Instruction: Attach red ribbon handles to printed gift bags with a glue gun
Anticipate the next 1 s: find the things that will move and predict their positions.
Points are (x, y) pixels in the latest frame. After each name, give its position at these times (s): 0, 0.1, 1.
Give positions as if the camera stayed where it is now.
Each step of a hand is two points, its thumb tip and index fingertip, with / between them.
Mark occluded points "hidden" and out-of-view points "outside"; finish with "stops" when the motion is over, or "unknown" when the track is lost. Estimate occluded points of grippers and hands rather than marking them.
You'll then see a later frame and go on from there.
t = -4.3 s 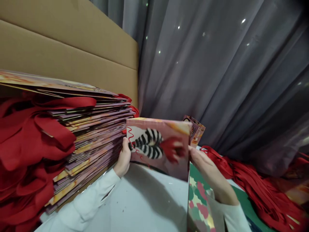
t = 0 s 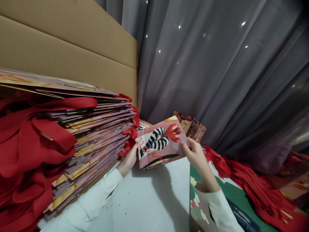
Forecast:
pink zebra-print gift bag: (162, 143) (164, 142) (165, 128)
right hand: (179, 141)/(179, 143) (178, 135)/(178, 136) (137, 134)/(140, 136)

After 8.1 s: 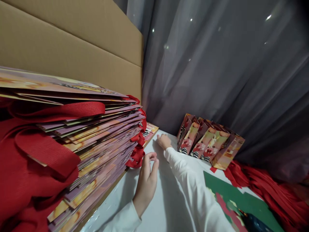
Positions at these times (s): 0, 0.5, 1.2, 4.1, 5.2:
pink zebra-print gift bag: (150, 131) (155, 132) (175, 165) (169, 152) (181, 127)
pink zebra-print gift bag: hidden hidden (156, 132) hidden (150, 129)
left hand: (155, 160)/(155, 157) (157, 160)/(155, 156) (164, 166)/(150, 160) (142, 143)/(149, 146) (151, 157)/(153, 161)
right hand: (157, 137)/(161, 138) (166, 130)/(166, 130) (195, 158)/(200, 148) unknown

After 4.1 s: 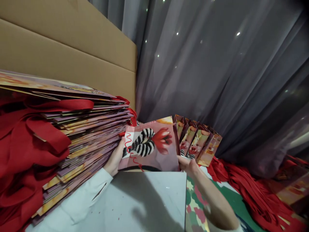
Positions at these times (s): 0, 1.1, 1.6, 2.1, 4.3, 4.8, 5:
pink zebra-print gift bag: (150, 146) (164, 125) stops
pink zebra-print gift bag: hidden (141, 128) (143, 126) (160, 162) (167, 189) (157, 155) (157, 147)
left hand: (127, 137)/(135, 141) (135, 150)/(138, 154) (136, 149)/(135, 151) unknown

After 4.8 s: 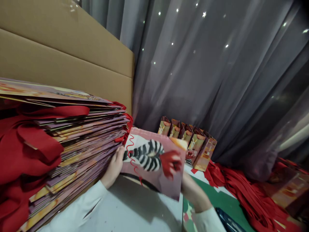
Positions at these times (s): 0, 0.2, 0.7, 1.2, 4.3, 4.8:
pink zebra-print gift bag: (154, 161) (154, 153) (153, 131) (153, 129) stops
pink zebra-print gift bag: (136, 135) (136, 135) (136, 135) (137, 133) outside outside
left hand: (124, 147)/(129, 146) (127, 148)/(134, 152) (131, 157)/(130, 160) (131, 159)/(132, 161) outside/(195, 224) outside/(184, 206)

